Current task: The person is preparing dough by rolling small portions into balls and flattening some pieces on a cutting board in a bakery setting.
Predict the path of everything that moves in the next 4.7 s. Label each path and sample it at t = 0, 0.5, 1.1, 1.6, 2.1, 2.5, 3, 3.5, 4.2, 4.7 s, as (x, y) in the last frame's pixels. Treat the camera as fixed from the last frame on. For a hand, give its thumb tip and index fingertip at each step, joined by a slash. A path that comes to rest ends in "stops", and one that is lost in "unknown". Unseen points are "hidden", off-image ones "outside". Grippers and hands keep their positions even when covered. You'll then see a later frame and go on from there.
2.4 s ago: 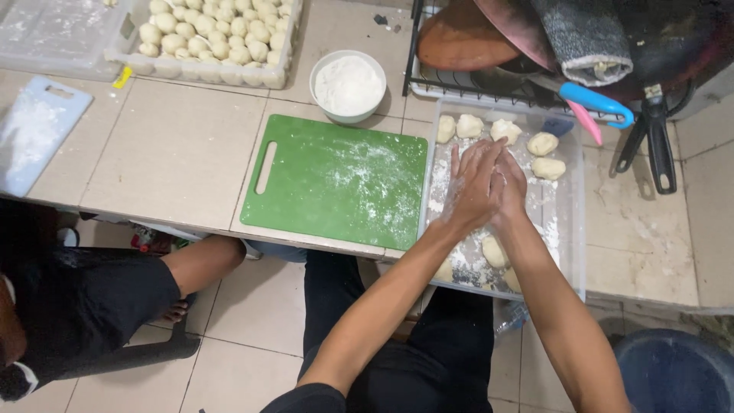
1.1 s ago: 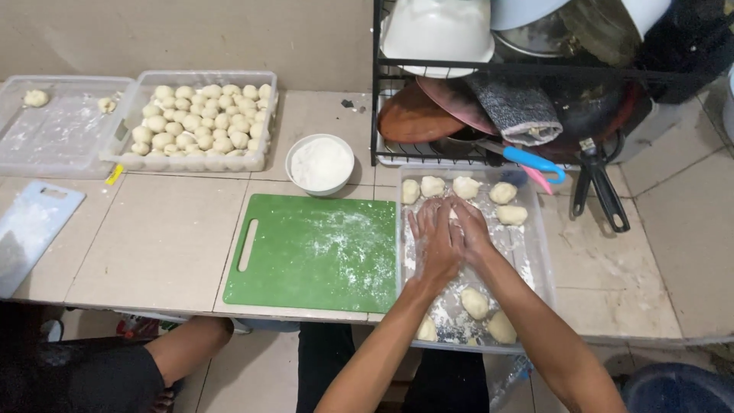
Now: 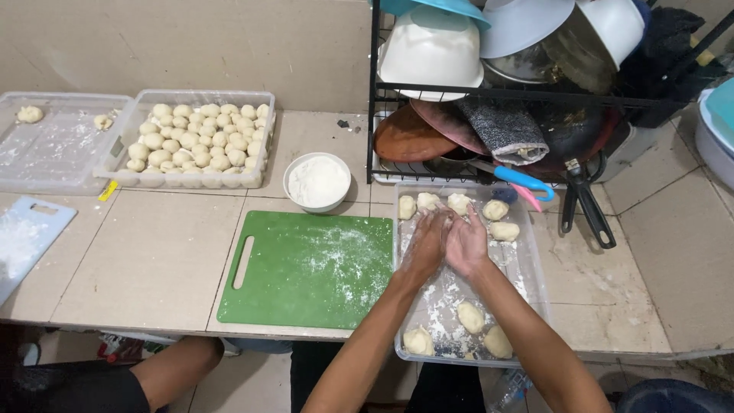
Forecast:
small piece of pale dough: hidden (437, 233) (441, 219) (446, 221) (457, 235) (442, 220) (455, 239) (447, 227) (446, 223) (452, 233)
left hand: (450, 226)/(451, 220) (452, 228)/(446, 240) (449, 229)/(444, 208) (438, 219)/(435, 202) (439, 220)/(438, 203) (437, 218)/(437, 201) (442, 220)/(443, 205) stops
right hand: (470, 198)/(440, 206) (460, 207)/(432, 207) (445, 204)/(439, 224) (452, 211)/(440, 203) (464, 204)/(457, 230) (451, 218)/(446, 210) (458, 204)/(457, 237) (444, 211)/(440, 219) (448, 210)/(442, 208) (453, 203)/(448, 226)

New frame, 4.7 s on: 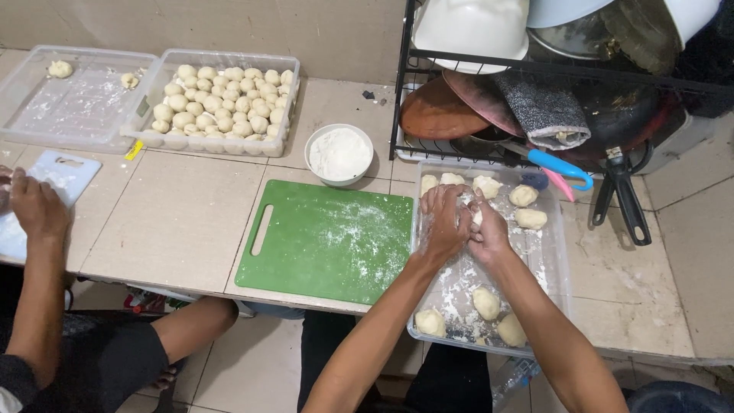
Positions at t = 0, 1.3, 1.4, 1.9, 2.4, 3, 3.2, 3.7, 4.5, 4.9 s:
small piece of pale dough: (476, 218) (472, 206) (467, 207) (473, 225) (464, 210) (473, 226) (453, 220) (440, 240) (415, 279) hidden
left hand: (464, 209)/(469, 192) (461, 205)/(466, 191) (460, 205)/(465, 190) (460, 206)/(465, 191) (456, 203)/(461, 190) (467, 204)/(470, 192) (445, 189)/(465, 196) (417, 211)/(443, 206) (403, 244)/(426, 235) (406, 250)/(460, 255)
right hand: (480, 186)/(473, 210) (480, 196)/(470, 190) (474, 203)/(469, 194) (484, 191)/(481, 221) (467, 201)/(461, 197) (486, 190)/(481, 224) (466, 203)/(462, 187) (394, 261)/(387, 218) (390, 277)/(389, 249) (399, 272)/(400, 224)

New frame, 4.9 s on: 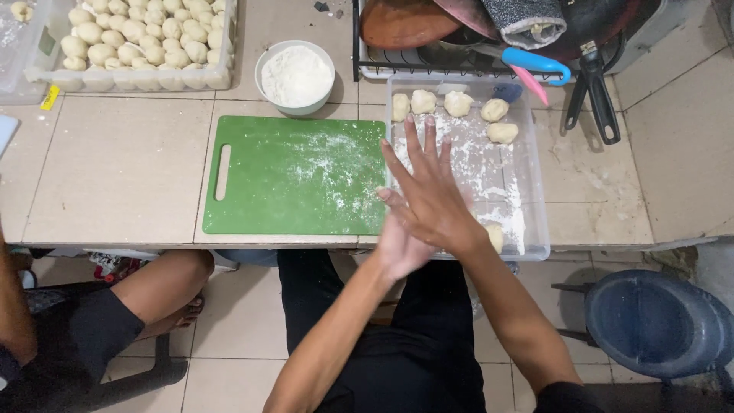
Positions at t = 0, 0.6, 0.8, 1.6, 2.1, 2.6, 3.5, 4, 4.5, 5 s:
small piece of pale dough: hidden hidden hidden (360, 192) (345, 190) (343, 188) (339, 194) (334, 188) stops
left hand: (387, 169)/(443, 169) (386, 166)/(417, 161) (391, 165)/(422, 167) (371, 178)/(382, 175) (337, 210)/(340, 189) (342, 220)/(341, 193) (345, 229)/(338, 213) (343, 232)/(334, 201) (343, 222)/(336, 208) (348, 235)/(345, 208)
right hand: (382, 191)/(377, 141) (389, 197)/(383, 177) (373, 217)/(363, 176) (420, 195)/(406, 163) (362, 213)/(351, 190) (366, 217)/(344, 200) (354, 209)/(335, 189) (347, 209)/(336, 186) (346, 196)/(327, 165) (347, 210)/(338, 181)

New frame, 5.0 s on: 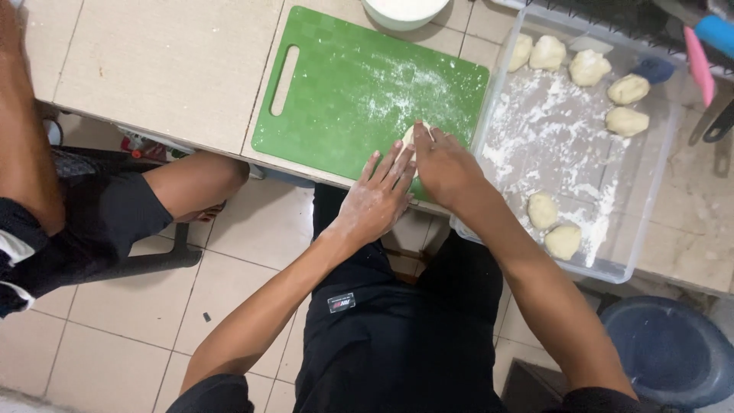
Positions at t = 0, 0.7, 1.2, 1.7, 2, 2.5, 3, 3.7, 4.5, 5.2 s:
small piece of pale dough: (414, 138) (412, 152) (410, 156) (407, 157) (407, 157) (404, 156) (402, 154) (391, 145) (406, 129) (408, 135)
left hand: (411, 195)/(416, 163) (408, 196)/(411, 155) (410, 184)/(409, 146) (402, 197)/(396, 152) (401, 201)/(398, 162) (402, 203)/(408, 165) (400, 191)/(405, 170) (372, 138)/(384, 136) (404, 147)/(392, 128) (395, 134)/(371, 113)
right hand: (420, 168)/(417, 129) (429, 157)/(403, 127) (434, 167)/(416, 129) (439, 168)/(414, 119) (431, 184)/(407, 149) (421, 154)/(412, 132) (416, 168)/(412, 140) (409, 153)/(401, 132) (424, 135)/(416, 118) (416, 144)/(409, 133)

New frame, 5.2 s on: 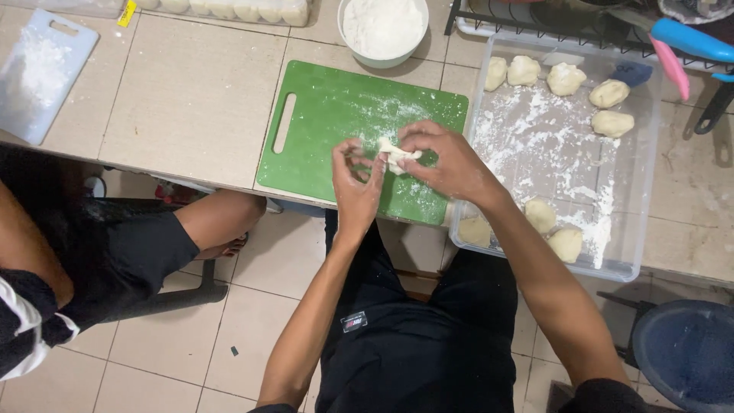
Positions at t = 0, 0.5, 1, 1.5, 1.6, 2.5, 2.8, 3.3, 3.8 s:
small piece of pale dough: (396, 156) (408, 163) (401, 165) (415, 182) (416, 180) (408, 179) (412, 169) (399, 191) (389, 196)
left hand: (384, 157)/(362, 140) (390, 163)/(389, 149) (375, 163)/(376, 150) (396, 170)/(390, 149) (401, 176)/(394, 155) (387, 166)/(398, 163) (395, 164)/(408, 163) (392, 162)/(401, 152) (378, 163)/(390, 174)
right hand: (403, 163)/(396, 154) (400, 166)/(405, 148) (415, 153)/(409, 146) (404, 181)/(404, 159) (407, 177)/(407, 159) (417, 164)/(408, 147) (419, 161)/(411, 147) (399, 207)/(402, 187) (401, 204)/(396, 180)

